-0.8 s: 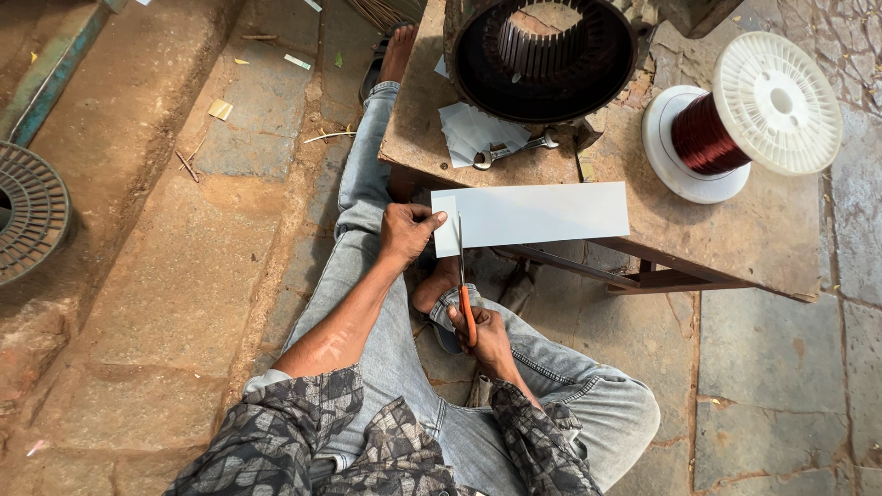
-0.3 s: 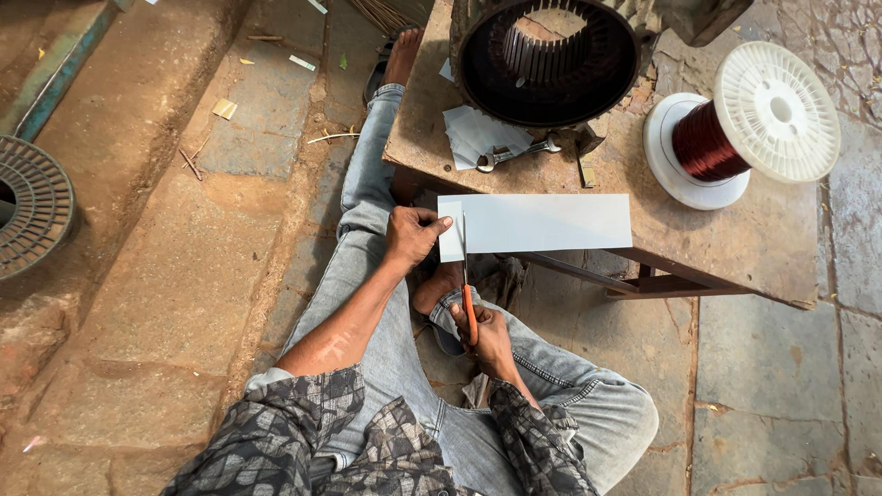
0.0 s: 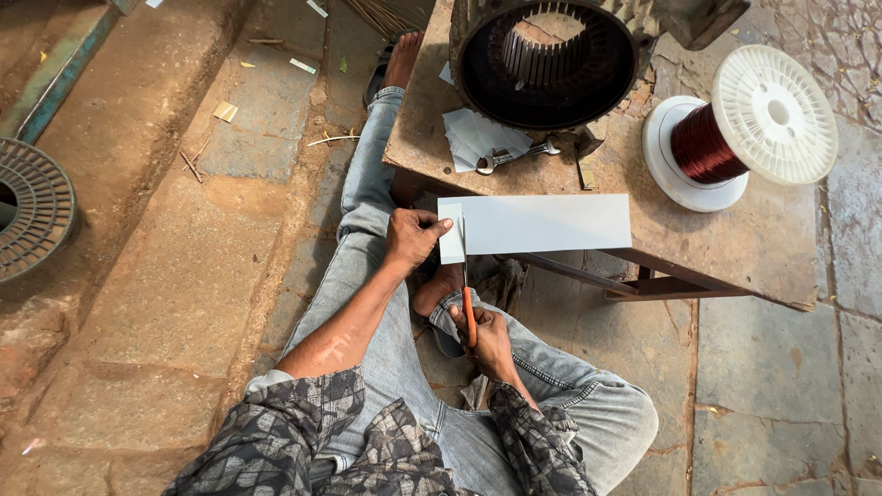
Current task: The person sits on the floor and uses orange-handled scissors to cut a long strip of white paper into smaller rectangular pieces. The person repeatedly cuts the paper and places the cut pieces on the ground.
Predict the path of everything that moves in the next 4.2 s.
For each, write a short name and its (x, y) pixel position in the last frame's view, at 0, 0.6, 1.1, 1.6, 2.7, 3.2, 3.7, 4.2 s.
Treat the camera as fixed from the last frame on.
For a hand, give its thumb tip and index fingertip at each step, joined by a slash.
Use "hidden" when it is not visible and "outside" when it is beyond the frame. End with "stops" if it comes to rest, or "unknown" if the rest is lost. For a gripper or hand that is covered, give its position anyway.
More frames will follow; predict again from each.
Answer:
orange-handled scissors: (467, 292) (475, 285) (473, 283) (474, 280) (474, 279) (451, 289) (360, 313) (480, 329)
long white paper strip: (536, 223) (547, 229) (548, 229) (544, 229) (483, 229) (453, 235) (363, 249) (471, 233)
small white paper rectangle: (451, 231) (433, 225) (432, 218) (433, 218) (436, 223) (394, 228) (262, 266) (379, 209)
left hand: (450, 224)/(443, 224) (430, 215)/(432, 212) (461, 231)/(456, 210) (462, 235)/(456, 208) (463, 241)/(459, 212) (430, 249)/(427, 222) (317, 276)/(303, 243) (441, 244)/(439, 186)
right hand: (453, 307)/(463, 328) (461, 299)/(466, 320) (460, 298)/(466, 319) (460, 297)/(467, 319) (458, 296)/(463, 314) (444, 305)/(442, 324) (356, 341)/(372, 365) (504, 346)/(433, 346)

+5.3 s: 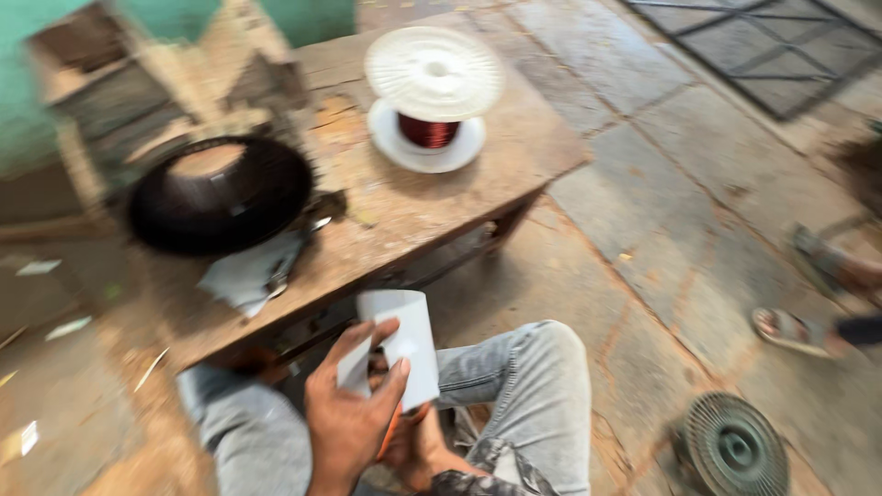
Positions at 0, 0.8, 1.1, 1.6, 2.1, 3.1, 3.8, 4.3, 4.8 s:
orange-handled scissors: (394, 424) (498, 308) (471, 292) (409, 193) (408, 197) (327, 381) (303, 363) stops
long white paper strip: (405, 342) (389, 344) (368, 339) (326, 275) (322, 267) (311, 274) (306, 281) stops
small white paper rectangle: (354, 368) (251, 429) (225, 445) (229, 359) (230, 354) (212, 360) (213, 368) stops
left hand: (403, 368)/(378, 327) (301, 420)/(282, 387) (279, 422)/(254, 393) (272, 340)/(243, 325) (264, 339)/(236, 323) (251, 345)/(226, 329) (252, 352)/(224, 335) stops
right hand: (416, 376)/(374, 389) (470, 317)/(472, 313) (438, 297)/(443, 293) (391, 208)/(412, 214) (393, 215)/(409, 223) (331, 401)/(348, 417) (305, 387)/(327, 398) stops

